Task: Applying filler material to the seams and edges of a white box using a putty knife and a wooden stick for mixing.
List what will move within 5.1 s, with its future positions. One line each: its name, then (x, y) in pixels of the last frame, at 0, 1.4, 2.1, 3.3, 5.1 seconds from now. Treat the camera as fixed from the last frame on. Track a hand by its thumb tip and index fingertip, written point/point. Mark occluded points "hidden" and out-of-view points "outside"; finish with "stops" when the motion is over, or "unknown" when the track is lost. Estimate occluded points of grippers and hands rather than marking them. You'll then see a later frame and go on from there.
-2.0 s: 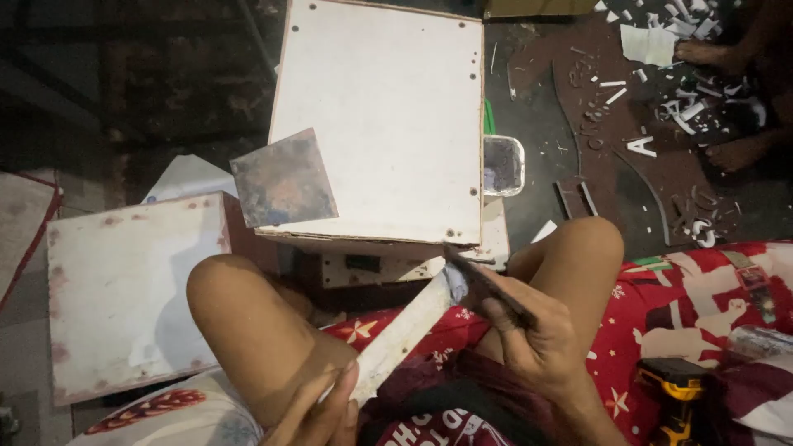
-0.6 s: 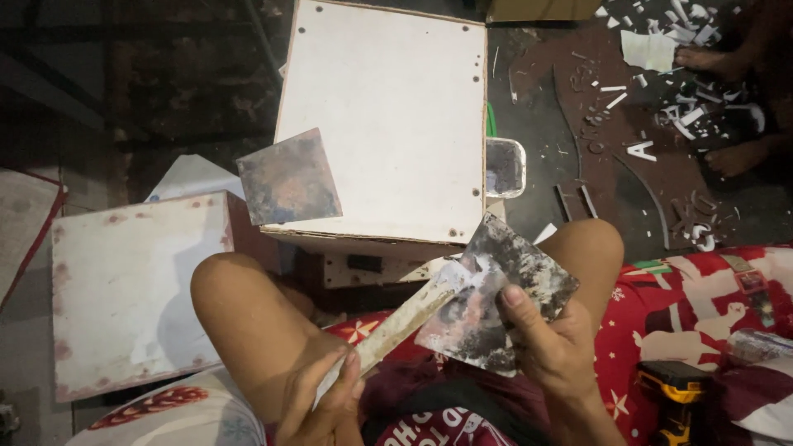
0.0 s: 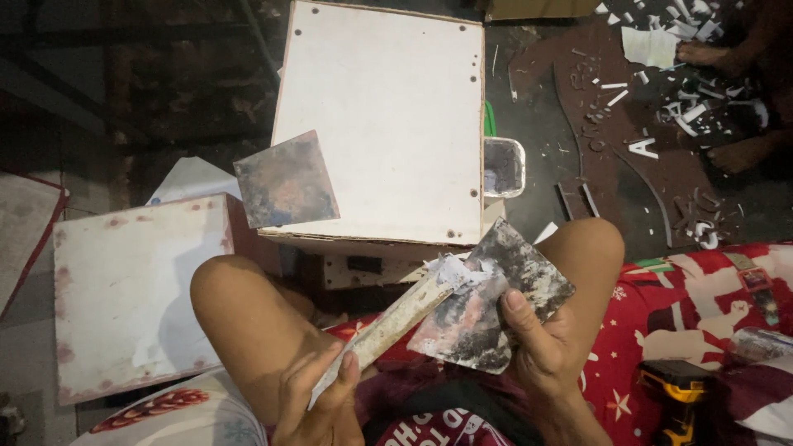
wooden mixing stick: (388, 328) (359, 324) (402, 340) hidden hidden
large mottled putty scraper plate: (489, 299) (494, 300) (476, 307) (481, 307) (448, 320)
left hand: (356, 375)/(362, 363) (349, 396)/(327, 359) (387, 404)/(372, 361) unknown
right hand: (515, 300)/(504, 283) (527, 292)/(508, 265) (501, 297)/(473, 266) (517, 301)/(499, 272) (474, 304)/(450, 278)

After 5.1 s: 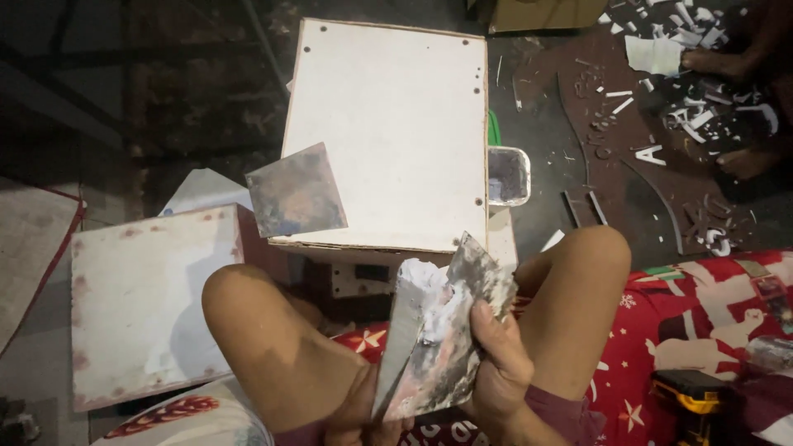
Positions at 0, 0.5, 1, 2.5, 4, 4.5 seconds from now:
wooden mixing stick: hidden hidden (407, 356) (515, 211) (532, 169) (532, 169)
large mottled putty scraper plate: (454, 328) (476, 323) (486, 317) (631, 282) (613, 270) (614, 273)
small gray square putty scraper: (297, 192) (297, 192) (297, 192) (297, 192) (197, 264) (196, 259)
right hand: (479, 312)/(454, 286) (508, 314)/(496, 281) (521, 308)/(498, 296) (656, 279)/(643, 256) (640, 266)/(616, 254) (640, 270)/(623, 253)

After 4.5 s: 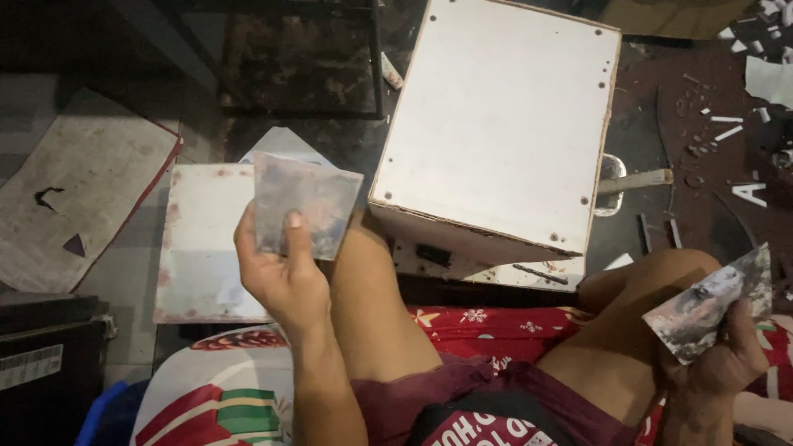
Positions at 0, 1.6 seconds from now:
small gray square putty scraper: (305, 207) (330, 194)
left hand: (293, 223)/(263, 201) (317, 208)/(303, 173)
right hand: (743, 304)/(725, 284) (681, 313)/(715, 282)

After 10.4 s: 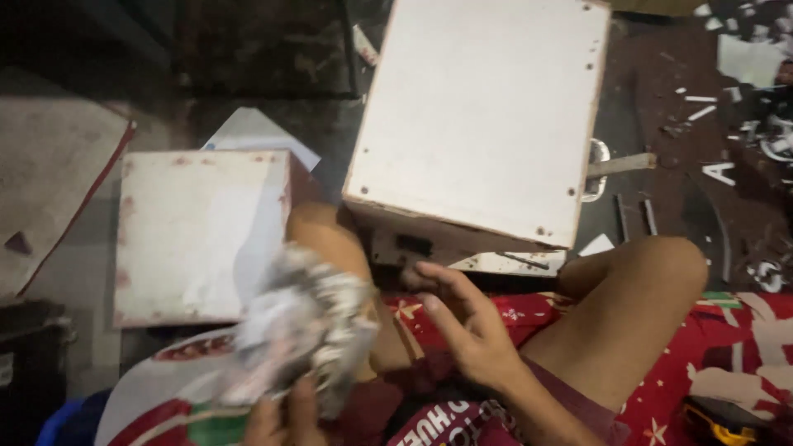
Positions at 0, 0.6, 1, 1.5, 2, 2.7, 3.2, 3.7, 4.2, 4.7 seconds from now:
large mottled putty scraper plate: (301, 332) (475, 273) (488, 270) (534, 246) (502, 285) (484, 318) (513, 315) (512, 308) (510, 306) (503, 306)
small gray square putty scraper: hidden (314, 349) (362, 347) (389, 339) (417, 331) (407, 352) (443, 324) (428, 317) (438, 315) (451, 307)
left hand: (315, 385)/(314, 372) (308, 368)/(250, 346) (345, 365)/(337, 360) (400, 405)/(393, 381) (400, 348)/(383, 302) (396, 387)/(382, 356) (450, 382)/(470, 355) (449, 345)/(459, 322) (432, 356)/(456, 321) (436, 350)/(461, 321)
right hand: (429, 303)/(417, 268) (528, 293)/(505, 277) (535, 281)/(504, 272) (562, 281)/(521, 279) (518, 312)/(492, 291) (523, 304)/(492, 295) (530, 312)/(518, 292) (528, 325)/(510, 316) (521, 321)/(502, 332) (516, 318)/(498, 323)

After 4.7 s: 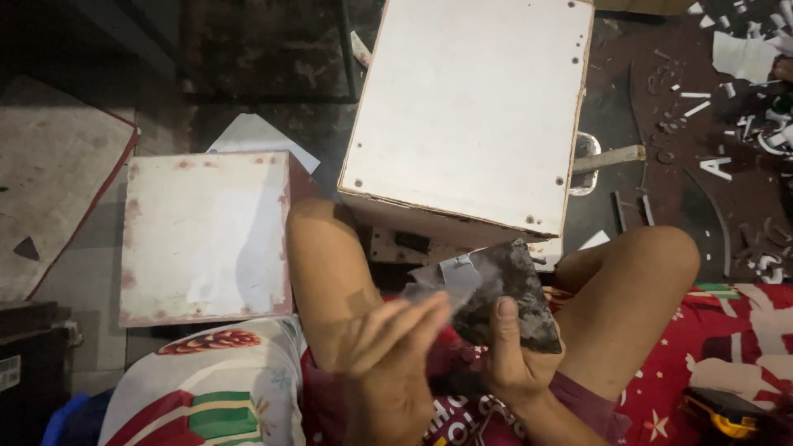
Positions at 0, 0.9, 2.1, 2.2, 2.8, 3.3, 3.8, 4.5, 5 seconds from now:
large mottled putty scraper plate: (493, 295) (504, 307) (483, 327) (474, 331) (502, 300) (503, 300) (500, 304) (511, 297) (454, 330)
small gray square putty scraper: (440, 295) (442, 302) (395, 309) (375, 306) (413, 324) (408, 345) (398, 341) (407, 356) (410, 308)
left hand: (426, 337)/(449, 307) (437, 347)/(456, 316) (364, 315)/(360, 280) (345, 314)/(326, 276) (420, 343)/(420, 305) (419, 360)/(428, 324) (397, 364)/(412, 329) (389, 366)/(398, 324) (412, 346)/(398, 340)
right hand: (506, 306)/(489, 312) (525, 303)/(508, 290) (478, 331)/(481, 357) (487, 328)/(484, 334) (526, 294)/(515, 315) (526, 295)/(518, 311) (534, 296)/(522, 276) (547, 291)/(529, 261) (474, 345)/(483, 311)

